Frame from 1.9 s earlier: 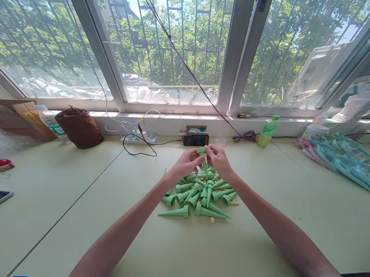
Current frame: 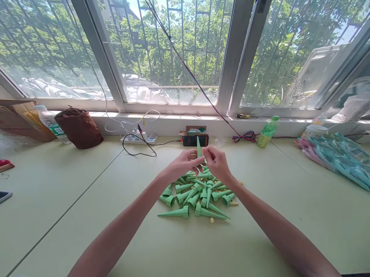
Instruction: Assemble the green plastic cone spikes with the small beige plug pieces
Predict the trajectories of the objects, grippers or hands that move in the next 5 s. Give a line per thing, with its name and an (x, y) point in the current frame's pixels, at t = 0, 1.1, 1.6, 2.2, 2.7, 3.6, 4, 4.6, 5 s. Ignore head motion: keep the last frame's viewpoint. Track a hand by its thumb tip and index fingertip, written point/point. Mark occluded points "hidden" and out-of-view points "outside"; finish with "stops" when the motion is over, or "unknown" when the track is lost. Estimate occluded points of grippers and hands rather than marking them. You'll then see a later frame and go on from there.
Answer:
green plastic cone spike: (199, 150) (200, 150) (196, 148) (199, 146) (199, 148) (190, 163) (185, 163) (180, 162) (181, 162)
left hand: (208, 159)/(207, 161) (210, 161)/(205, 159) (200, 155)/(199, 153) (202, 155)/(202, 156) (202, 155)/(200, 160) (195, 171)/(193, 169) (191, 169)/(188, 173) stops
right hand: (203, 149)/(206, 159) (203, 149)/(206, 158) (197, 157)/(199, 157) (197, 155)/(201, 161) (198, 156)/(202, 162) (200, 182)/(200, 182) (199, 185)/(199, 181) (189, 184)/(188, 175) (196, 183)/(192, 176)

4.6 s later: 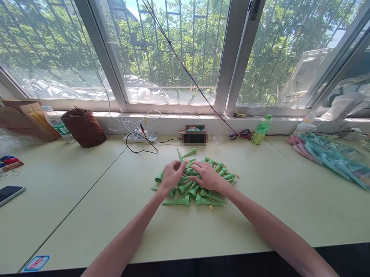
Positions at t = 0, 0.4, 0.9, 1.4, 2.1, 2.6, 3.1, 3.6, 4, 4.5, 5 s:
green plastic cone spike: (180, 158) (182, 157) (192, 166) (186, 165) (191, 170) (189, 176) (188, 179) (190, 179) (190, 175) (192, 178) (189, 173)
small beige plug: hidden hidden hidden hidden hidden hidden (196, 178) (195, 169) (196, 164) stops
left hand: (188, 162)/(185, 168) (191, 163)/(187, 168) (198, 170)/(193, 176) (192, 167)/(188, 173) (197, 173)/(191, 180) (194, 176)/(189, 184) (192, 174)/(192, 176) (195, 182)/(192, 181) (194, 174)/(194, 174) (196, 171)/(194, 171) (198, 175)/(194, 168)
right hand: (189, 178)/(188, 170) (196, 177)/(192, 171) (203, 171)/(200, 170) (200, 178)/(197, 173) (209, 175)/(205, 179) (199, 169)/(196, 172) (201, 178)/(199, 179) (198, 172)/(198, 176) (196, 166)/(196, 168) (197, 161)/(196, 164) (196, 163)/(196, 164)

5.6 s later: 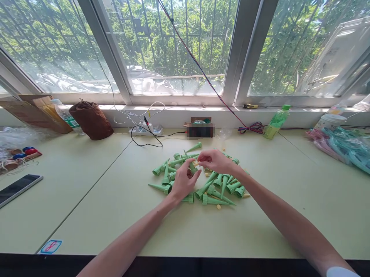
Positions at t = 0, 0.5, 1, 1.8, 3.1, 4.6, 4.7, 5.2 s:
green plastic cone spike: (191, 165) (191, 166) (191, 166) (192, 166) (186, 160) stops
left hand: (201, 170)/(197, 161) (200, 170)/(197, 161) (200, 170)/(197, 161) (200, 171)/(197, 163) (194, 162)/(191, 158) stops
right hand: (200, 163)/(199, 164) (199, 164)/(198, 165) (199, 163)/(200, 166) (199, 162)/(203, 168) (194, 166)/(196, 168) stops

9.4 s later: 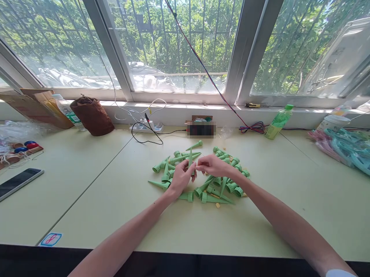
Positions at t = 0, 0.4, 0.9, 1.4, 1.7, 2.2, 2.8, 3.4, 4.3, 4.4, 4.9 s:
right hand: (197, 168)/(202, 172) (196, 170)/(199, 171) (197, 167)/(203, 174) (194, 164)/(201, 170) (196, 165)/(200, 171) (194, 161)/(199, 173) (194, 162)/(198, 175) (194, 162)/(196, 164) (201, 153)/(199, 156) (199, 154)/(197, 156) (201, 147)/(199, 147)

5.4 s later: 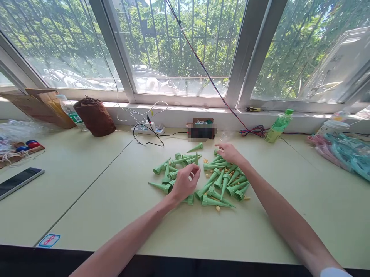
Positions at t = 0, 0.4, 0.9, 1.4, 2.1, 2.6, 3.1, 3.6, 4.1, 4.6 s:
green plastic cone spike: (217, 152) (218, 151) (217, 151) (217, 156) (194, 166) (195, 168) (190, 165) (186, 168) (187, 175) (189, 175)
left hand: (200, 170)/(201, 173) (200, 171)/(201, 174) (201, 172)/(201, 175) (200, 170)/(199, 165) (200, 169)/(201, 167) (197, 167)/(196, 174) (196, 167)/(192, 176) stops
right hand: (217, 150)/(214, 146) (215, 154)/(212, 151) (214, 153)/(211, 151) (208, 147)/(211, 147) (196, 161)/(205, 172) (215, 151)/(215, 154) (200, 149)/(195, 147) (206, 158)/(206, 159) (226, 167)/(220, 171) (223, 167)/(222, 172)

